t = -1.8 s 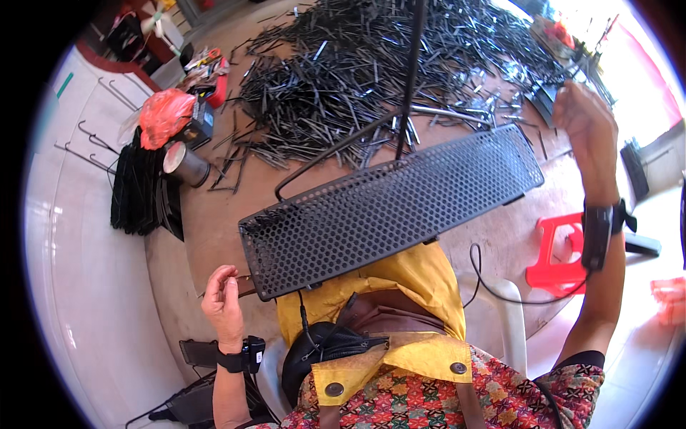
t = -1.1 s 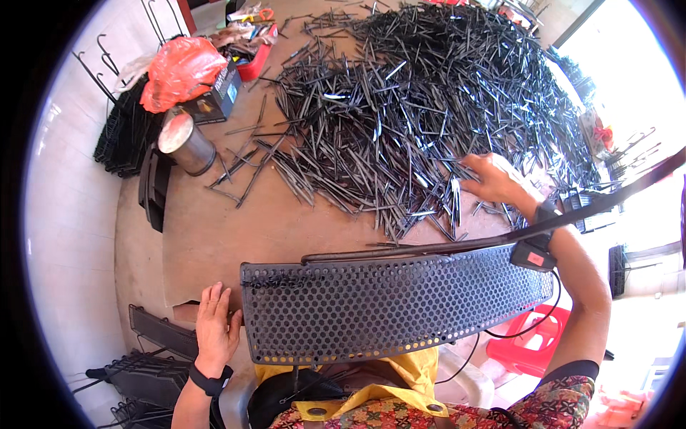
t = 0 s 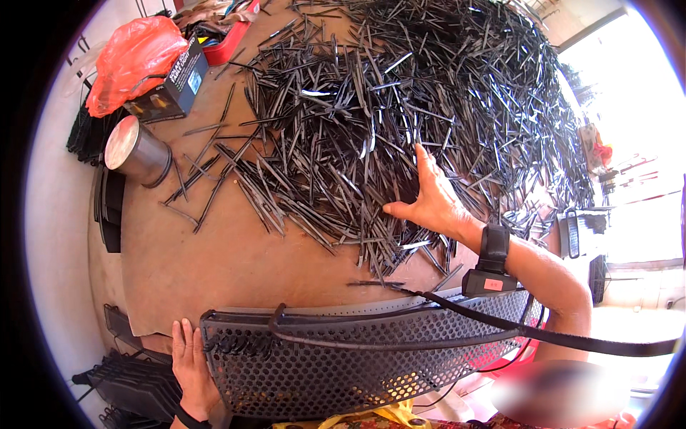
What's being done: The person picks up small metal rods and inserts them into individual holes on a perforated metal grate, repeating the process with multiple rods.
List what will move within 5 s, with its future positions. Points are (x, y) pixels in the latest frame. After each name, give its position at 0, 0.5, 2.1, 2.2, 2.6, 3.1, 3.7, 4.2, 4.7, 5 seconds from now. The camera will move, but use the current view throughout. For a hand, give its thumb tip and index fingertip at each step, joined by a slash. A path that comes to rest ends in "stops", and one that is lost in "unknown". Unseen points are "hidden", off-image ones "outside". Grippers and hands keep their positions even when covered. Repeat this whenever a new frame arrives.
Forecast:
bundle of black rods: hidden hidden (418, 152) (419, 153) (447, 153) (492, 149) (446, 111) (351, 198) (290, 237) (268, 252)
left hand: (213, 364)/(196, 329) (213, 362)/(196, 329) (192, 346)/(188, 323) (192, 344)/(188, 322) (206, 350)/(198, 328) (149, 340)/(144, 298) (345, 387)/(343, 301) (382, 298)/(376, 219) (298, 199)/(325, 192) (243, 214)/(280, 204)
right hand: (391, 208)/(425, 144) (410, 193)/(435, 136) (427, 176)/(435, 160) (430, 178)/(438, 163) (467, 176)/(470, 159) (511, 179)/(510, 143) (483, 164)/(468, 115) (390, 245)/(345, 185) (340, 280)/(300, 211) (445, 153)/(426, 114)

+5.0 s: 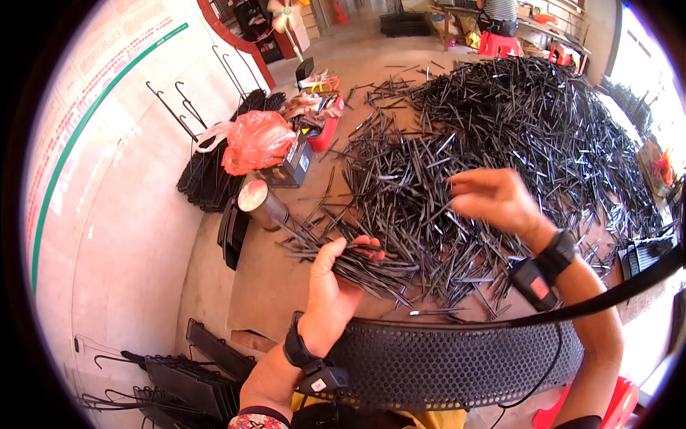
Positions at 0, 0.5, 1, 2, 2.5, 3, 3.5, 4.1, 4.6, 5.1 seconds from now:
bundle of black rods: (352, 264) (297, 276) (338, 387) (366, 415) (351, 419) (336, 404) (304, 389) (331, 412) (297, 404) (291, 400)
thin black rod: hidden hidden hidden hidden (436, 415) (360, 396) (385, 378) (348, 346) (306, 333) hidden
thin black rod: hidden hidden hidden hidden (429, 419) (355, 400) (327, 399) (347, 420) (316, 413) (313, 412)
left hand: (340, 240)/(362, 238) (282, 243)/(290, 244) (343, 379)/(349, 359) (376, 426)/(378, 411) (371, 426)/(373, 416) (358, 409)/(352, 401) (323, 401)/(320, 387) outside/(346, 414) (315, 417)/(312, 401) (313, 415)/(308, 399)
right hand: (457, 204)/(452, 180) (639, 271)/(635, 261) (411, 406)/(380, 397) outside outside (364, 419)/(374, 421) (394, 405)/(399, 391) (367, 356)/(376, 352) (313, 327)/(332, 326) (303, 316)/(301, 307)

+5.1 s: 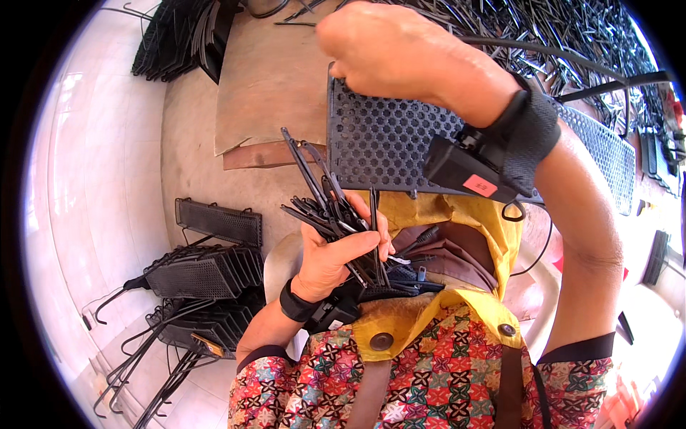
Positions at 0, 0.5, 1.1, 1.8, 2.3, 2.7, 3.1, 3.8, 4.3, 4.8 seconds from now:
bundle of black rods: (337, 220) (328, 218) (306, 216) (296, 212) (329, 211) (326, 210) (327, 211) (318, 218) (336, 210) (346, 209)
thin black rod: (375, 231) (366, 227) (330, 211) (327, 209) (363, 223) (362, 222) (362, 220) (358, 228) (398, 172) (380, 194)
thin black rod: hidden hidden (410, 264) (453, 254) (429, 107) (365, 78) hidden hidden hidden hidden
left hand: (377, 235)/(362, 210) (363, 231)/(352, 201) (321, 210)/(311, 181) (316, 207)/(310, 179) (363, 220)/(355, 190) (362, 224)/(356, 196) (363, 226)/(355, 197) (359, 229)/(349, 204) (371, 219)/(364, 195) (381, 223)/(380, 192)
right hand: (347, 61)/(340, 51) (437, 215)/(443, 209) (448, 256)/(447, 241) (471, 266)/(472, 261) (474, 79)/(470, 50) (388, 69)/(374, 47) (378, 79)/(363, 69) (354, 176)/(360, 151) (427, 146)/(435, 137) (410, 198)/(393, 165)

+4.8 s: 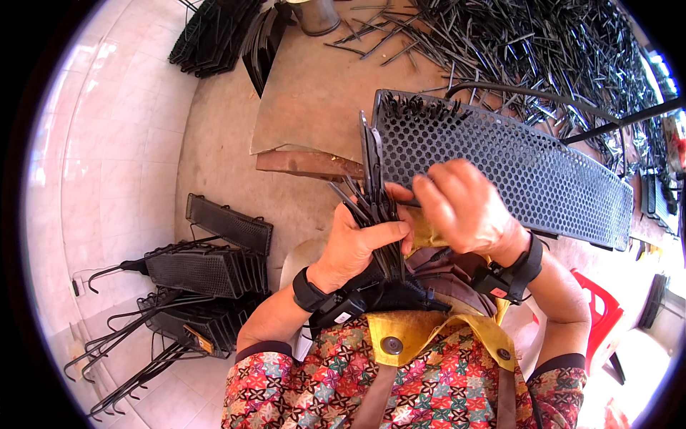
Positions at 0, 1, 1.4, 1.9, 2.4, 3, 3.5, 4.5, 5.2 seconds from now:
bundle of black rods: (378, 212) (389, 218) (387, 218) (392, 220) (397, 224) (393, 223) (401, 231) (399, 229) (386, 228)
thin black rod: (409, 203) (407, 103) (407, 104) hidden hidden hidden hidden hidden hidden
thin black rod: hidden hidden hidden (402, 165) (430, 191) (440, 105) (442, 105) (416, 105) hidden
left hand: (407, 227)/(408, 202) (417, 237)/(417, 221) (414, 236)/(415, 216) (421, 240)/(420, 218) (424, 244)/(424, 228) (416, 241)/(415, 225) (419, 252)/(418, 237) (423, 247)/(420, 236) (411, 239)/(410, 224)
right hand: (432, 210)/(424, 179) (429, 114)/(417, 94) (435, 113)/(432, 105) (410, 164)/(408, 136) (446, 174)/(449, 154) (456, 100)/(464, 89) (455, 96)/(462, 84) (438, 114)/(431, 103) (519, 131)/(515, 123)

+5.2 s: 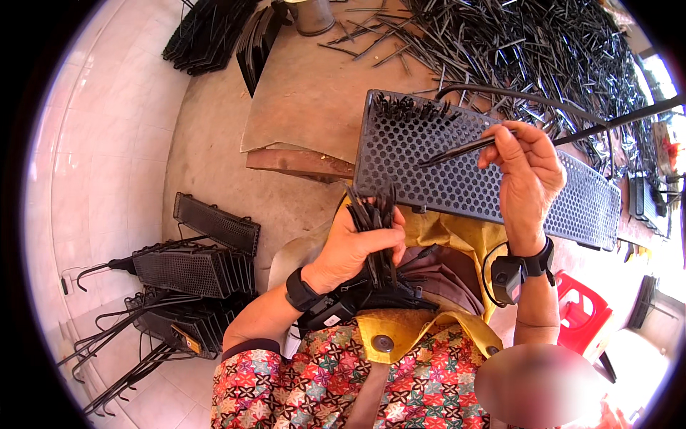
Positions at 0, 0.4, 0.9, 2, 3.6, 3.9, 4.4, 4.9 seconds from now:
bundle of black rods: (374, 225) (381, 227) (374, 225) (374, 232) (341, 212) (335, 209) (335, 205) (351, 212)
thin black rod: (463, 151) (423, 196) (454, 181) (430, 226) (421, 107) hidden hidden hidden
thin black rod: (461, 148) (419, 195) (406, 175) hidden (364, 155) (354, 153) (355, 151) hidden
left hand: (399, 236)/(398, 222) (407, 225)/(407, 216) (392, 213)/(396, 210) (400, 239)/(401, 225) (360, 197)/(358, 193) (351, 195)/(350, 191) (354, 187)/(354, 186) (374, 200)/(371, 196)
right hand: (506, 131)/(503, 124) (430, 168)/(425, 158) (458, 203)/(464, 186) (455, 171)/(454, 159) (441, 102)/(447, 105) (444, 125)/(448, 113) (408, 254)/(412, 250) (432, 253)/(432, 247)

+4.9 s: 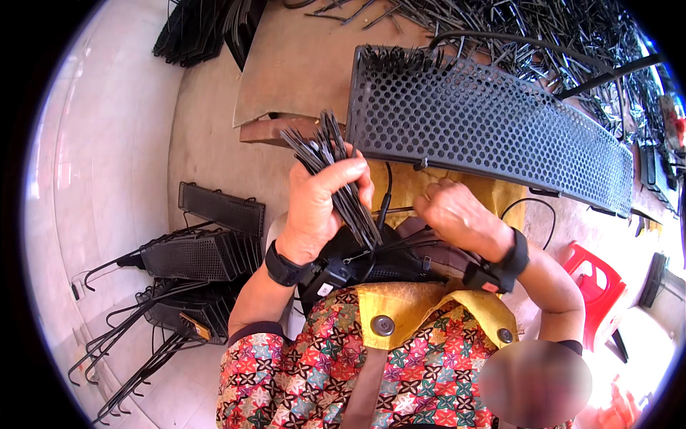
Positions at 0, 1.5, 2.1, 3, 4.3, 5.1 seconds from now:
bundle of black rods: (336, 178) (377, 185) (383, 187) (395, 203) (390, 193) (391, 197)
thin black rod: hidden (417, 141) (425, 151) (442, 62) hidden hidden
thin black rod: (397, 210) (429, 48) hidden hidden hidden hidden
thin black rod: hidden hidden hidden hidden (462, 63) (440, 63)
left hand: (359, 163)/(358, 159) (408, 181)/(398, 173) (407, 172)/(409, 164) (417, 200)/(423, 188) (415, 189)/(415, 185) (419, 191)/(418, 184)
right hand: (434, 220)/(434, 213) (431, 78)/(442, 58) (427, 239)/(436, 207) (450, 49)/(456, 40) (482, 49)/(498, 42) (455, 63)/(443, 42)

